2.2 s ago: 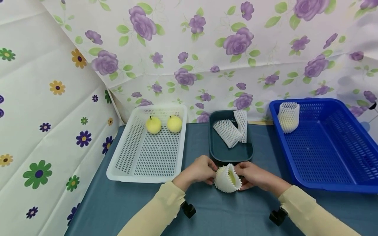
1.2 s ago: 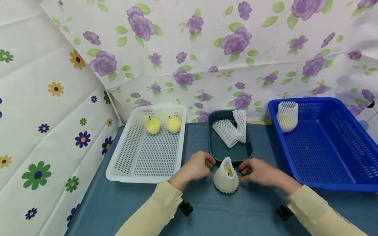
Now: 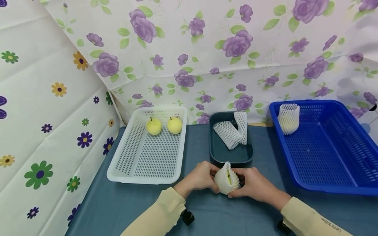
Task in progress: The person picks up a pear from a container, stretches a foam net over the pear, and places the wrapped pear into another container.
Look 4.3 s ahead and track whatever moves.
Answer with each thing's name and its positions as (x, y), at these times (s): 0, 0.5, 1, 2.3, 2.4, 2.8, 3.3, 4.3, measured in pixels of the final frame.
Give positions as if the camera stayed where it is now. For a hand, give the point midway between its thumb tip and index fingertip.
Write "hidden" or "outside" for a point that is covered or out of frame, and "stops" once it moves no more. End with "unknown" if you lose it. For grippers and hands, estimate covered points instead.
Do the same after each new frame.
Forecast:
yellow pear in white foam net: (227, 180) (227, 180) (228, 179) (229, 179) (230, 179) (229, 162) (231, 133) (230, 129)
left hand: (218, 181) (213, 173) (215, 174) (222, 181) (222, 181) (221, 163) (214, 132) (215, 132)
right hand: (224, 180) (232, 178) (234, 176) (227, 180) (225, 181) (226, 163) (227, 137) (227, 131)

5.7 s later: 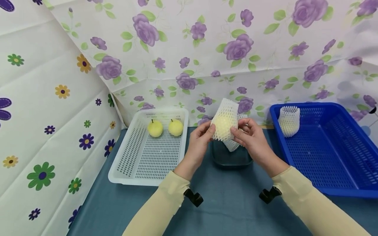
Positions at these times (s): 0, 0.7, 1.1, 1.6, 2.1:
yellow pear in white foam net: (225, 122) (227, 123) (232, 124) (257, 106) (309, 88)
left hand: (212, 123) (212, 124) (216, 125) (237, 119) (266, 130)
right hand: (232, 125) (228, 125) (226, 129) (250, 112) (296, 94)

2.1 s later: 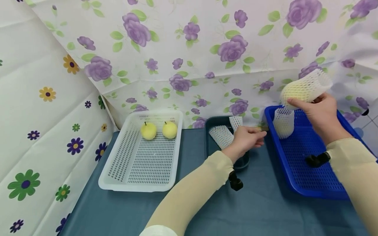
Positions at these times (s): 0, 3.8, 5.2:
yellow pear in white foam net: (304, 90) (304, 128) (307, 126)
left hand: (261, 133) (265, 135) (212, 133)
right hand: (291, 96) (303, 106) (229, 126)

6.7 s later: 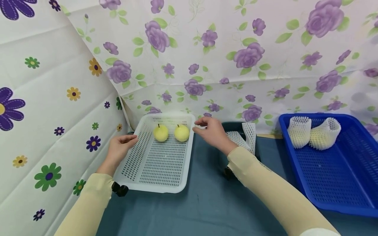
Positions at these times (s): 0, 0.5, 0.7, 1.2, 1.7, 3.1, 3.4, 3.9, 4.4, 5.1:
yellow pear: (182, 133) (182, 133) (182, 133) (182, 133) (180, 132) (174, 132) (178, 126) (203, 123) (224, 131) (237, 145)
left hand: (137, 136) (129, 141) (128, 144) (130, 146) (130, 146) (130, 146) (130, 146) (130, 147) (131, 146) (155, 128)
right hand: (191, 126) (185, 122) (182, 122) (182, 123) (177, 131) (170, 132) (174, 126) (197, 123) (218, 130) (229, 143)

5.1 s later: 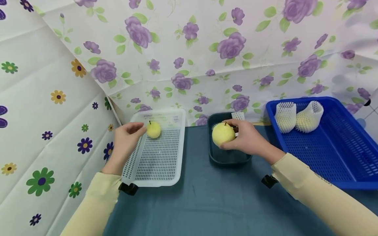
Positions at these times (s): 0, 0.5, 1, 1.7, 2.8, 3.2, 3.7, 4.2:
yellow pear: (223, 135) (224, 141) (224, 145) (224, 152) (230, 179) stops
left hand: (144, 125) (185, 127) (209, 137) (217, 150) (225, 177) (223, 176) (220, 175) (208, 147)
right hand: (218, 134) (218, 139) (218, 143) (219, 150) (225, 176) (225, 177) (226, 177) (229, 163)

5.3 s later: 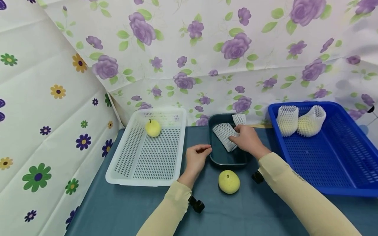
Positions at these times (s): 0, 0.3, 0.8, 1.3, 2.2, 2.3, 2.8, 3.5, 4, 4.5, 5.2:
white foam net sleeve: (226, 136) (225, 136) (225, 132) (225, 129) (217, 127) (215, 127) (205, 130) (224, 139) (219, 141) (223, 146) (227, 161)
left hand: (208, 146) (208, 146) (208, 146) (208, 146) (210, 133) (213, 132) (206, 129) (220, 141) (216, 138) (218, 144) (219, 159)
right hand: (228, 132) (229, 134) (231, 133) (231, 130) (228, 130) (227, 131) (223, 138) (229, 133) (223, 140) (227, 140) (231, 158)

